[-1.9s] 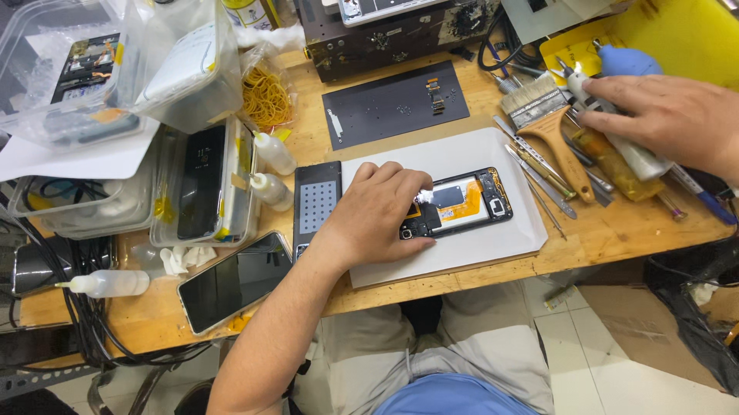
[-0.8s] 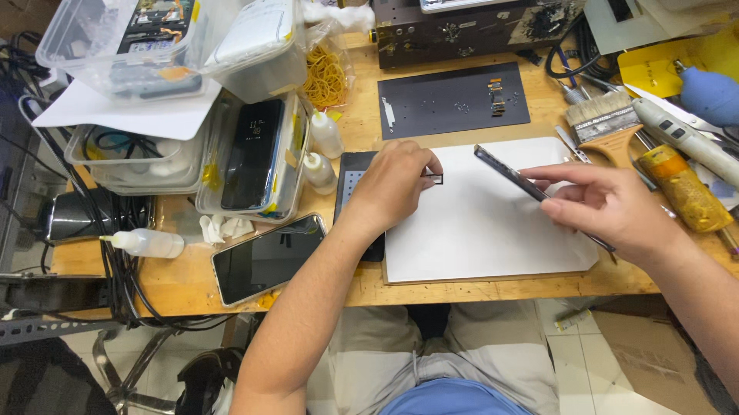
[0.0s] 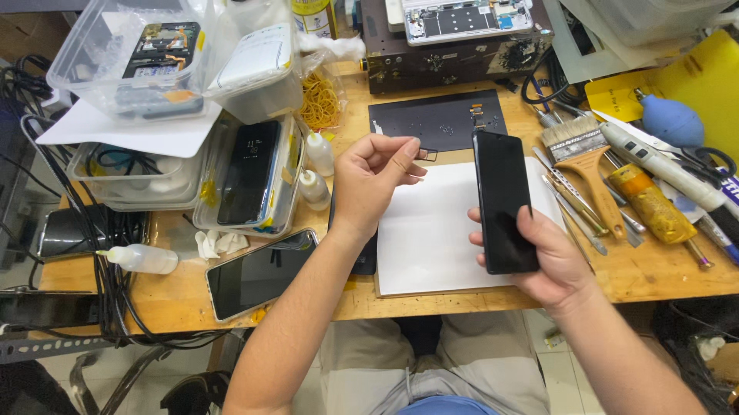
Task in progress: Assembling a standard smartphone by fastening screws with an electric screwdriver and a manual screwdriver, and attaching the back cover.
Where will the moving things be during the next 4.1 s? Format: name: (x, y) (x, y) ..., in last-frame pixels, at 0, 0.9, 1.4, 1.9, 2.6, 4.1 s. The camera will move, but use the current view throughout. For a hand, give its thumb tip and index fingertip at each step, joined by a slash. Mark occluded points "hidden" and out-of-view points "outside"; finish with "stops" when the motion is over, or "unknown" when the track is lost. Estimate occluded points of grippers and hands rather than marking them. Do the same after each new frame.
black smartphone: (505, 202) (481, 213) (475, 216) (464, 214) (487, 218) (479, 212)
small SIM card tray: (425, 154) (438, 165) (435, 162) (430, 161) (436, 155) (451, 153)
left hand: (415, 145)/(412, 141) (427, 155)/(419, 165) (430, 155)/(420, 163) (423, 152)/(416, 160) (425, 159)/(421, 156) (457, 186)/(426, 126)
right hand: (519, 210)/(489, 210) (487, 210)/(469, 222) (474, 216)/(461, 225) (458, 218)/(443, 210) (497, 211)/(473, 221) (484, 211)/(459, 204)

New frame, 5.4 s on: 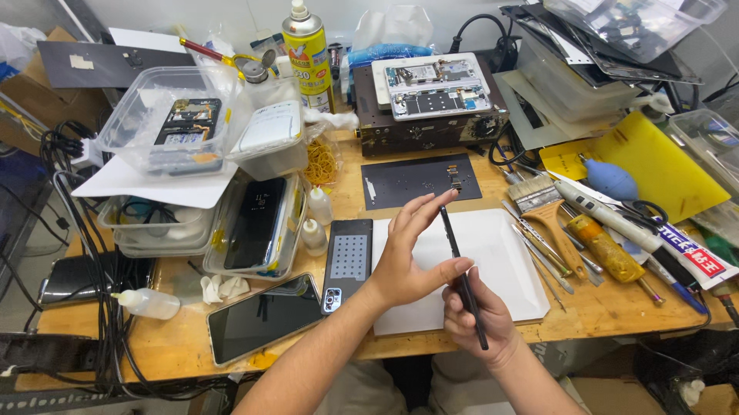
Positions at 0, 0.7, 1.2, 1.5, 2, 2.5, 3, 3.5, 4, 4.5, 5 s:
black smartphone: (464, 277) (448, 261) (430, 212) (431, 213) (441, 198) (452, 184) (441, 191) (432, 189) (432, 189) (433, 189) (439, 186)
left hand: (466, 264)/(452, 197) (415, 204)/(429, 190) (398, 192)/(391, 161) (395, 200)/(388, 169) (443, 249)/(406, 175) (413, 205)/(410, 178) (423, 209)/(418, 187) (401, 201)/(400, 184) (404, 200)/(402, 183) (403, 199)/(401, 182) (422, 206)/(413, 177)
right hand: (474, 270)/(456, 283) (467, 260)/(430, 262) (452, 190)/(411, 208) (455, 190)/(413, 210) (463, 178)/(423, 184) (490, 164)/(446, 195) (474, 180)/(425, 190) (453, 211)/(422, 197) (432, 237)/(420, 201) (432, 239)/(419, 202) (473, 191)/(425, 190)

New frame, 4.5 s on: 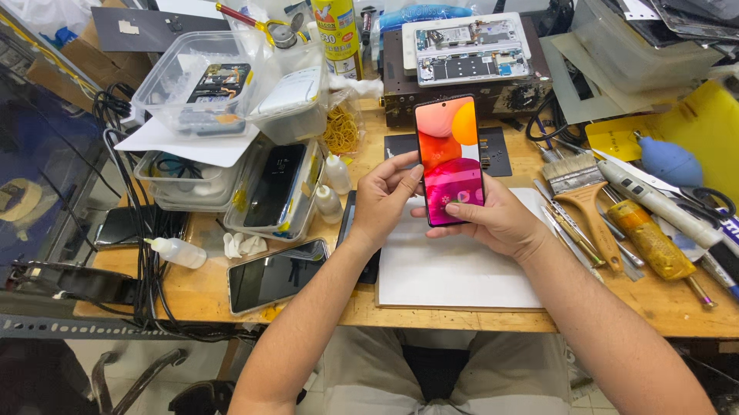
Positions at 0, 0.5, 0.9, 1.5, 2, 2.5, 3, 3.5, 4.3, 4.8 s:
black smartphone: (450, 161) (456, 157) (463, 152) (463, 151) (465, 152) stops
left hand: (419, 171)/(419, 153) (435, 178)/(429, 147) (449, 204)/(431, 144) (434, 182)/(432, 144) (422, 173)/(426, 147) (423, 185)/(439, 177) (425, 188)/(435, 170) (434, 216)/(420, 226) (485, 268)/(455, 241) (461, 243)/(439, 228)
right hand: (443, 212)/(434, 174) (492, 164)/(442, 162) (500, 157)/(444, 154) (505, 158)/(449, 153) (509, 156)/(451, 152) (522, 149)/(455, 152) (516, 148)/(455, 155) (510, 147)/(456, 153) (500, 152)/(456, 147) (506, 146)/(456, 159)

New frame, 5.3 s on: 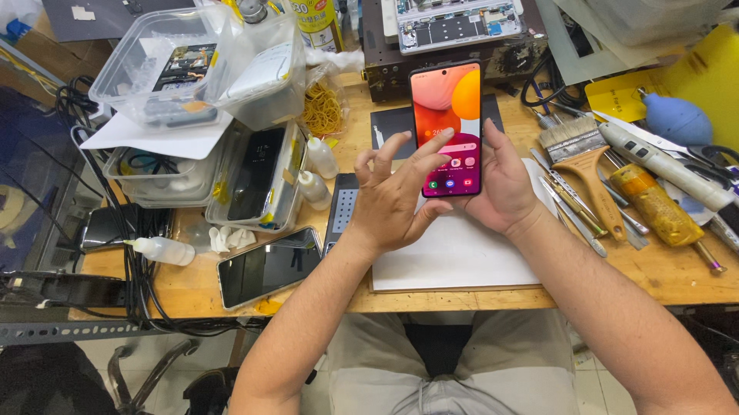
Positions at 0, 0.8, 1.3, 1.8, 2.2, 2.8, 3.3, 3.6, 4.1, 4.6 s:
left hand: (454, 208)/(444, 159) (458, 216)/(450, 155) (455, 207)/(444, 155) (452, 212)/(444, 153) (430, 218)/(415, 205) (462, 246)/(433, 221) (442, 227)/(421, 217) (432, 223)/(414, 213) (441, 198)/(436, 156) (437, 211)/(427, 195)
right hand: (493, 121)/(441, 135) (485, 117)/(429, 136) (478, 127)/(430, 144) (480, 127)/(433, 146) (492, 114)/(438, 137) (489, 115)/(432, 138) (486, 119)/(433, 139) stops

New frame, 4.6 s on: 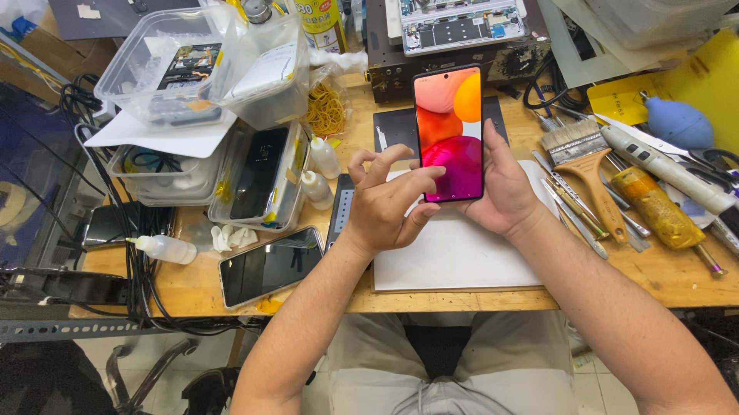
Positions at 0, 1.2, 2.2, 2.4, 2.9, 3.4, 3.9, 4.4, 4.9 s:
black smartphone: (449, 134) (443, 138) (452, 131) (450, 132) (442, 139) (451, 132) (464, 126) (465, 126) (470, 195)
black phone back cover with dotted gray pad: (344, 214) (344, 214) (344, 214) (344, 214) (344, 214) (344, 214) (358, 213) (366, 222) (343, 231)
left hand: (440, 212)/(430, 196) (454, 223)/(450, 191) (459, 240)/(443, 207) (450, 223)/(443, 191) (424, 175)/(399, 127) (426, 181)/(412, 134) (382, 238)/(350, 196) (378, 253)/(339, 201) (342, 269)/(314, 215)
right hand: (487, 122)/(435, 137) (482, 126)/(438, 139) (490, 117)/(443, 128) (488, 117)/(444, 128) (480, 123)/(430, 139) (486, 118)/(435, 135) (498, 112)/(448, 126) (500, 108)/(445, 126) (476, 219)/(480, 163)

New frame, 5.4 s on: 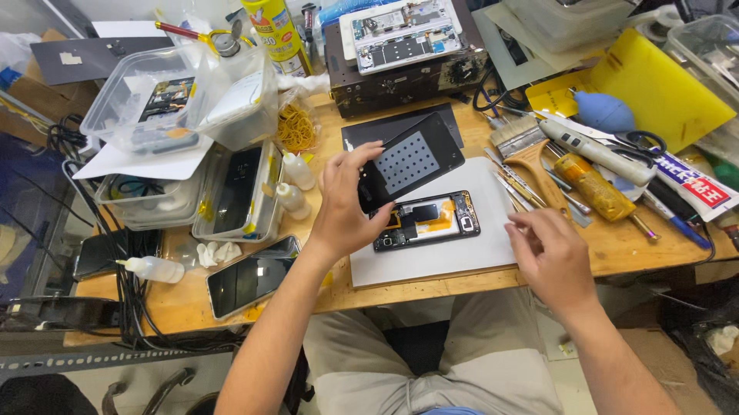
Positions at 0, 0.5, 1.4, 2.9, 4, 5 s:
black phone back cover with dotted gray pad: (406, 163) (440, 173) (401, 168) (404, 173) (395, 157) (407, 166)
left hand: (388, 208)/(379, 152) (419, 210)/(418, 142) (412, 171)/(407, 157) (415, 176)/(409, 164) (410, 177)/(393, 151) (408, 173)/(402, 158)
right hand: (507, 228)/(508, 218) (514, 187)/(526, 158) (437, 178)/(442, 177) (449, 175)/(446, 184) (604, 230)/(591, 219) (461, 198)/(461, 196)

